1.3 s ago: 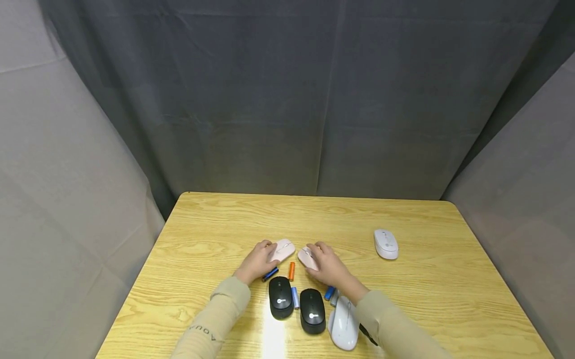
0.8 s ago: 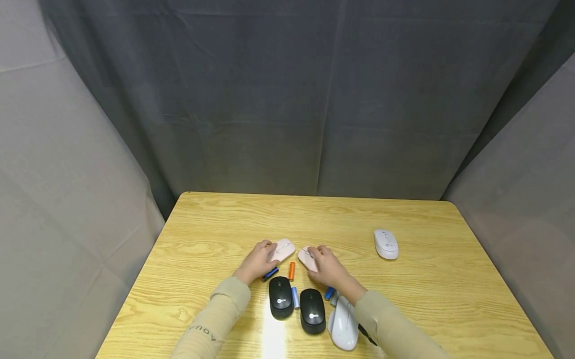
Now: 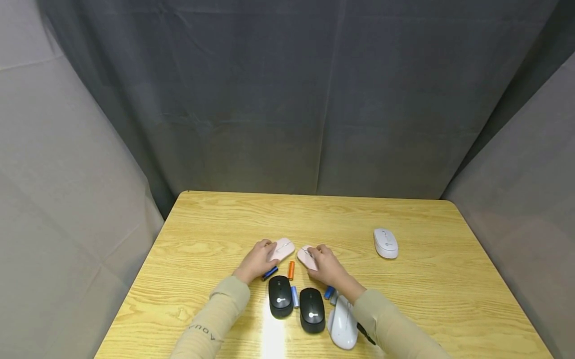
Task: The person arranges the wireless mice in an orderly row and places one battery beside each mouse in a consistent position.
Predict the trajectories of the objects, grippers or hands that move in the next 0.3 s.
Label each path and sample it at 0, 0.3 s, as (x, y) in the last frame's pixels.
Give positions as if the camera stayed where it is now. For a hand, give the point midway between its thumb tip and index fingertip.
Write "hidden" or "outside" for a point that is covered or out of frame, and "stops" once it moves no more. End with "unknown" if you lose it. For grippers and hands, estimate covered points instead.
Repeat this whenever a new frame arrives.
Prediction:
pink mouse: (313, 262) (313, 251)

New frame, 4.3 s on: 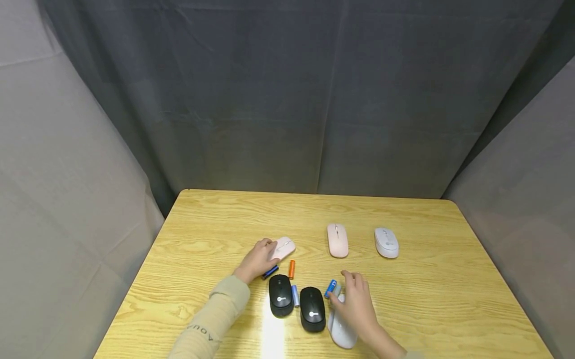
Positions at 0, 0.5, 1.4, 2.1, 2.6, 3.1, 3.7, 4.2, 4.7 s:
pink mouse: (282, 249) (282, 249) (281, 249) (282, 233) (278, 236) stops
left hand: (287, 248) (287, 248) (287, 249) (289, 235) (288, 240) (287, 240) (288, 237) (297, 245) (298, 281)
right hand: (343, 279) (346, 296) (345, 302) stops

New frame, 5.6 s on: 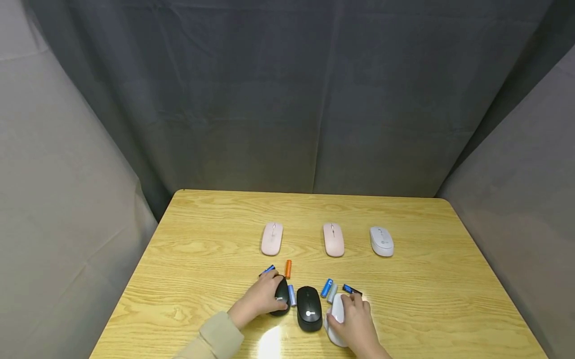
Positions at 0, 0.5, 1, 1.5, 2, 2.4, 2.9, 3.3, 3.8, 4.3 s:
large white mouse: (341, 320) (342, 320) (363, 297) (385, 287) (390, 296) (391, 298) (391, 299) (391, 298) stops
right hand: (342, 302) (345, 303) (366, 281) (388, 275) (393, 282) (393, 284) (392, 284) (390, 279) (365, 271) (337, 287)

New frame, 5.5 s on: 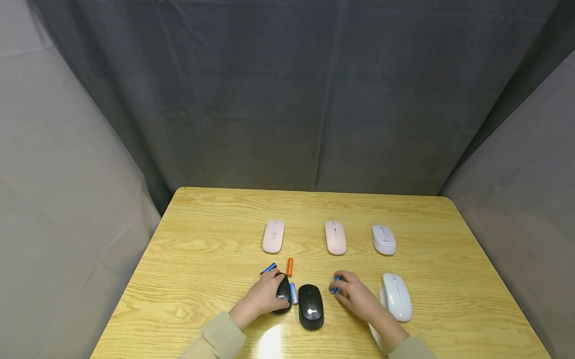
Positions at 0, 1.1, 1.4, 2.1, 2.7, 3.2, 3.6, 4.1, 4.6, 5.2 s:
bunch of blue, grey and black batteries: (337, 287) (360, 281) (363, 281) (366, 280) (371, 281) stops
black mouse: (311, 306) (311, 306) (311, 306) (311, 306) (311, 306) (311, 306) (310, 307) (309, 305) (317, 293) (339, 284)
right hand: (339, 289) (361, 282) (364, 280) (367, 278) (344, 263) (317, 284) (311, 294) (310, 298) (320, 284) (342, 275)

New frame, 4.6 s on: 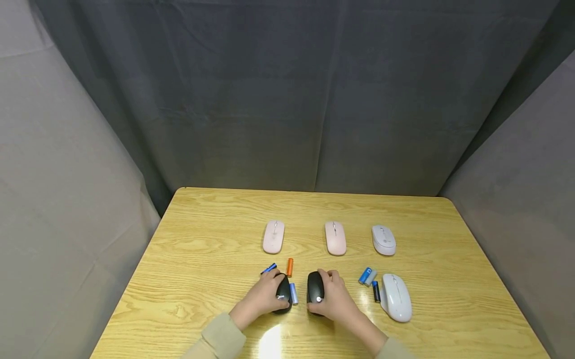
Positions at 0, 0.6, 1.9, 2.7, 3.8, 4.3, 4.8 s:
black mouse: (317, 293) (339, 285) (339, 293) stops
right hand: (320, 285) (342, 275) (342, 284) (318, 263) (288, 252) (285, 256) (282, 260)

